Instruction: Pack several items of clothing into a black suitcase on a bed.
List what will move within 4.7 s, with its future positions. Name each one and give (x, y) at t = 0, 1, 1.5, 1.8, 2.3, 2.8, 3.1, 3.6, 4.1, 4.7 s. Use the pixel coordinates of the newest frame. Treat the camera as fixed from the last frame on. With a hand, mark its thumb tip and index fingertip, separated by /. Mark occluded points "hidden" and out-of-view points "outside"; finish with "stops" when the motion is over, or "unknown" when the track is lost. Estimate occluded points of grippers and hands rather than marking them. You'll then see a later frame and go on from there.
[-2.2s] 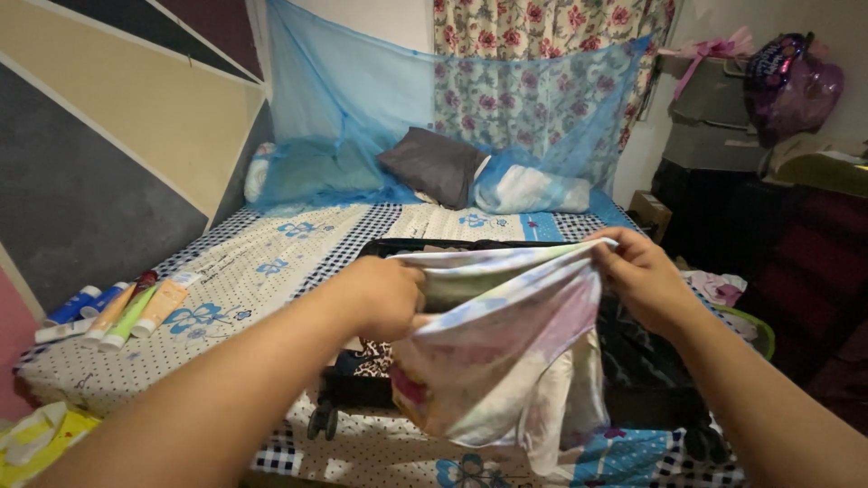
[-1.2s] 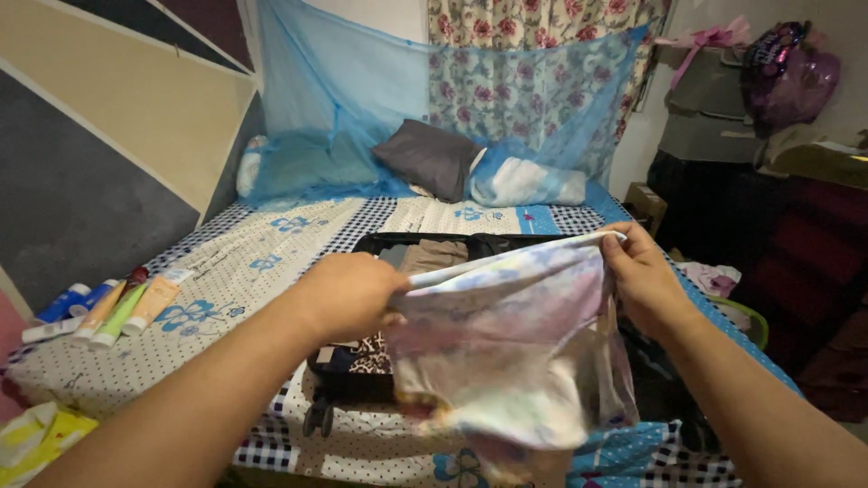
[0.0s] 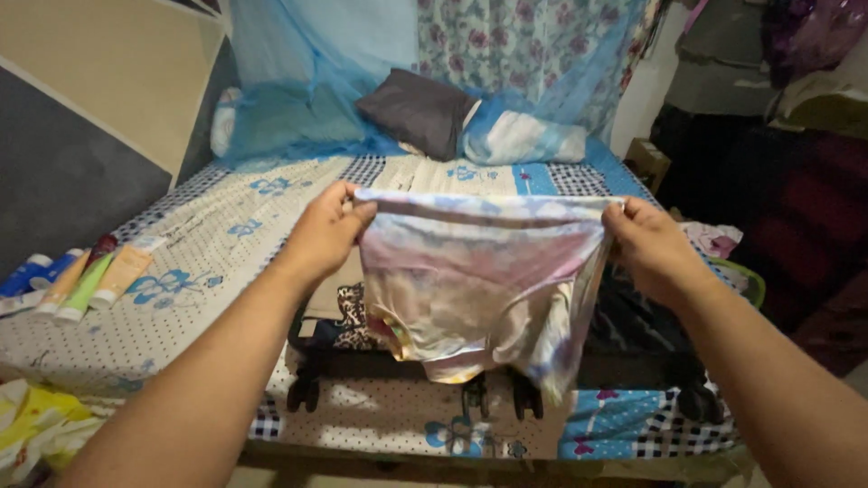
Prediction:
pastel tie-dye garment: (477, 287) (537, 271) (539, 296) (538, 263) (503, 275) (513, 243) (505, 253) (499, 269) (499, 300) (443, 326)
left hand: (373, 210)/(371, 214) (508, 291)/(496, 287) (549, 261)/(494, 261) (492, 256)/(456, 218) (469, 263)/(475, 259) (509, 277)/(470, 251) (478, 258)/(469, 244) (459, 253)/(437, 231) (384, 257)/(388, 236) (355, 303)/(361, 295)
right hand: (610, 208)/(597, 218) (567, 159)/(563, 168) (539, 172)/(531, 180) (564, 145)/(562, 157) (571, 136)/(545, 132) (515, 156)/(525, 130) (547, 147)/(562, 128) (572, 147)/(573, 148) (557, 184)/(560, 156) (527, 244)/(528, 246)

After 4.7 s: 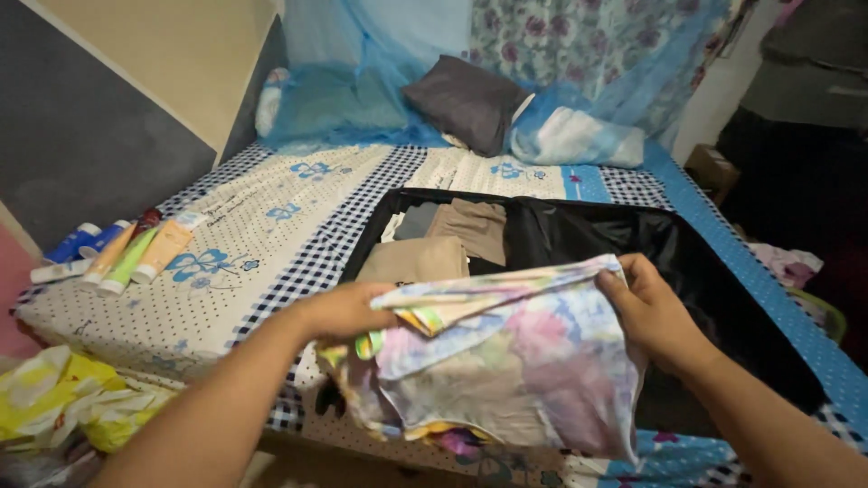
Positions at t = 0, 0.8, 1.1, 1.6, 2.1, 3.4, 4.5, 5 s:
pastel tie-dye garment: (495, 359) (453, 317) (443, 302) (442, 310) (422, 309) (410, 314) (406, 307) (407, 300)
left hand: (397, 323)/(403, 313) (436, 305)/(419, 282) (484, 330)/(476, 311) (524, 349)/(523, 340) (482, 327)/(477, 328) (372, 309)/(362, 312) (413, 359)/(395, 292) (414, 350)/(391, 286)
right hand: (601, 274)/(600, 276) (518, 299)/(544, 274) (525, 359)/(550, 344) (525, 308)/(511, 312) (514, 258)/(505, 256) (433, 274)/(445, 254) (407, 311)/(411, 286) (427, 342)/(454, 351)

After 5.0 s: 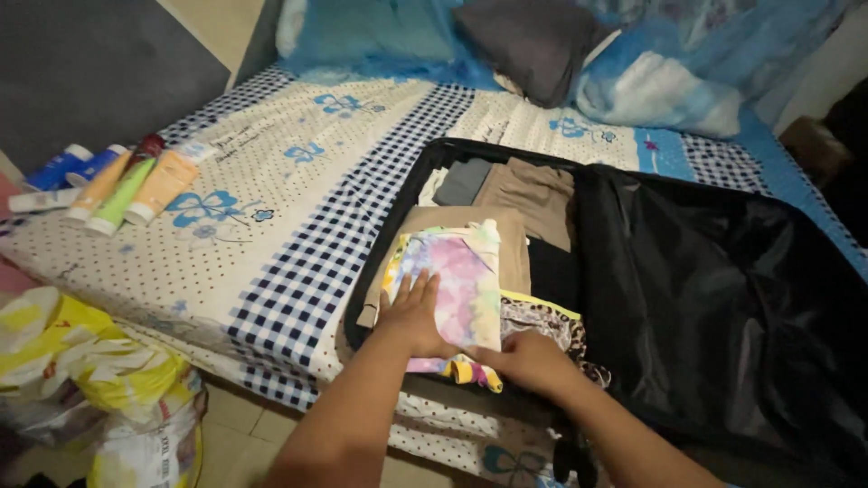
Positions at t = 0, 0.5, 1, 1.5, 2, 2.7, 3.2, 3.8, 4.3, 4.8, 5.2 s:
pastel tie-dye garment: (450, 291) outside hidden hidden (498, 379) (478, 365) (476, 344) outside stops
left hand: (456, 359)/(433, 272) (474, 292)/(539, 221) (458, 350)/(471, 301) (401, 301)/(413, 278) (391, 345)/(396, 342) (426, 373)/(413, 287) (427, 373)/(415, 290) (367, 319)/(334, 280) outside unknown
right hand: (473, 350)/(503, 360) (535, 284)/(528, 266) (708, 247)/(705, 258) (647, 314)/(615, 293) (570, 402)/(538, 382) (522, 413)/(505, 314) (520, 414)/(506, 314) (506, 392)/(495, 305) (383, 284)/(356, 248) outside outside

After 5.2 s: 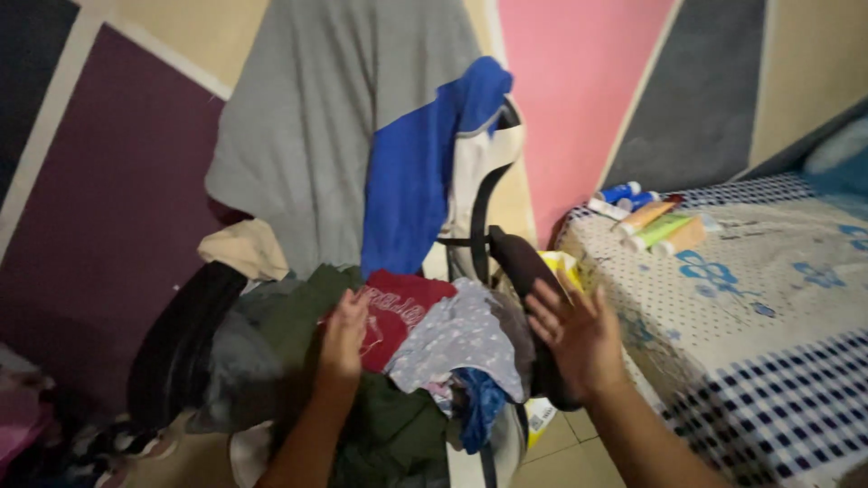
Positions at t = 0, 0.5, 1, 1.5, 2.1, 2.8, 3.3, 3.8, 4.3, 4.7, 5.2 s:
red printed T-shirt: (393, 312) (394, 305) (401, 314) (584, 359) outside hidden hidden hidden outside outside outside
left hand: (343, 317)/(350, 295) (387, 359)/(384, 333) (425, 341)/(430, 333) (510, 293)/(507, 290) outside unknown
right hand: (602, 288)/(556, 269) (513, 311)/(485, 310) (514, 313)/(476, 324) (612, 376)/(586, 361) outside unknown

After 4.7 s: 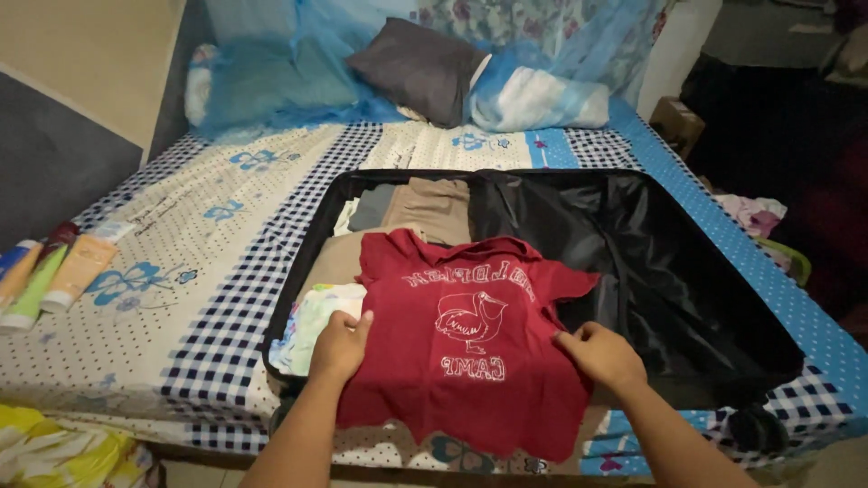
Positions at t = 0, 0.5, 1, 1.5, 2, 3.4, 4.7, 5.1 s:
red printed T-shirt: (468, 339) (471, 337) (472, 338) (480, 318) (517, 300) (483, 324) (488, 323) (483, 354)
left hand: (372, 316)/(351, 325) (370, 319)/(359, 327) (356, 315)/(353, 301) (342, 264)/(340, 237) (325, 225)/(309, 195) (354, 265)/(344, 260) (363, 272)/(359, 265) (343, 353)/(343, 343)
right hand: (557, 333)/(580, 341) (556, 342)/(576, 338) (589, 313)/(594, 305) (644, 256)/(635, 231) (765, 219)/(771, 186) (611, 257)/(604, 261) (615, 274)/(606, 277) (622, 345)/(615, 342)

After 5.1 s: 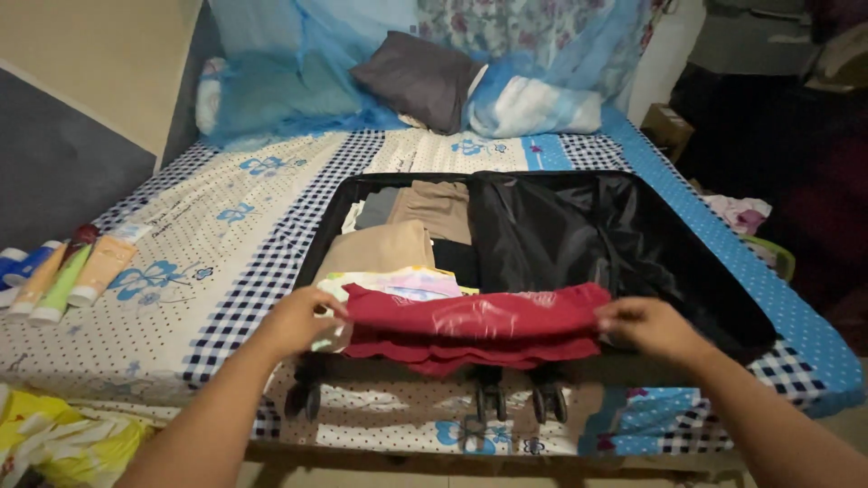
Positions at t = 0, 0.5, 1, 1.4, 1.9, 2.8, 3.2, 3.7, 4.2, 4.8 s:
red printed T-shirt: (472, 325) (469, 326) (463, 326) (462, 312) (466, 284) (508, 294) (521, 288) (487, 307) (465, 329) (436, 245)
left hand: (341, 324)/(341, 316) (352, 308)/(340, 299) (372, 319)/(358, 297) (354, 298)/(339, 288) (330, 283)/(330, 275) (497, 232)/(510, 256) (459, 227)/(503, 231) (420, 281)/(436, 268) (416, 298)/(426, 302) (409, 240)/(410, 223)
right hand: (603, 317)/(598, 316) (584, 317)/(597, 316) (533, 312)/(535, 280) (550, 290)/(562, 293) (615, 278)/(608, 263) (520, 244)/(522, 237) (536, 262)/(544, 215) (546, 272)/(541, 244) (510, 296)/(519, 268) (476, 236)/(475, 222)

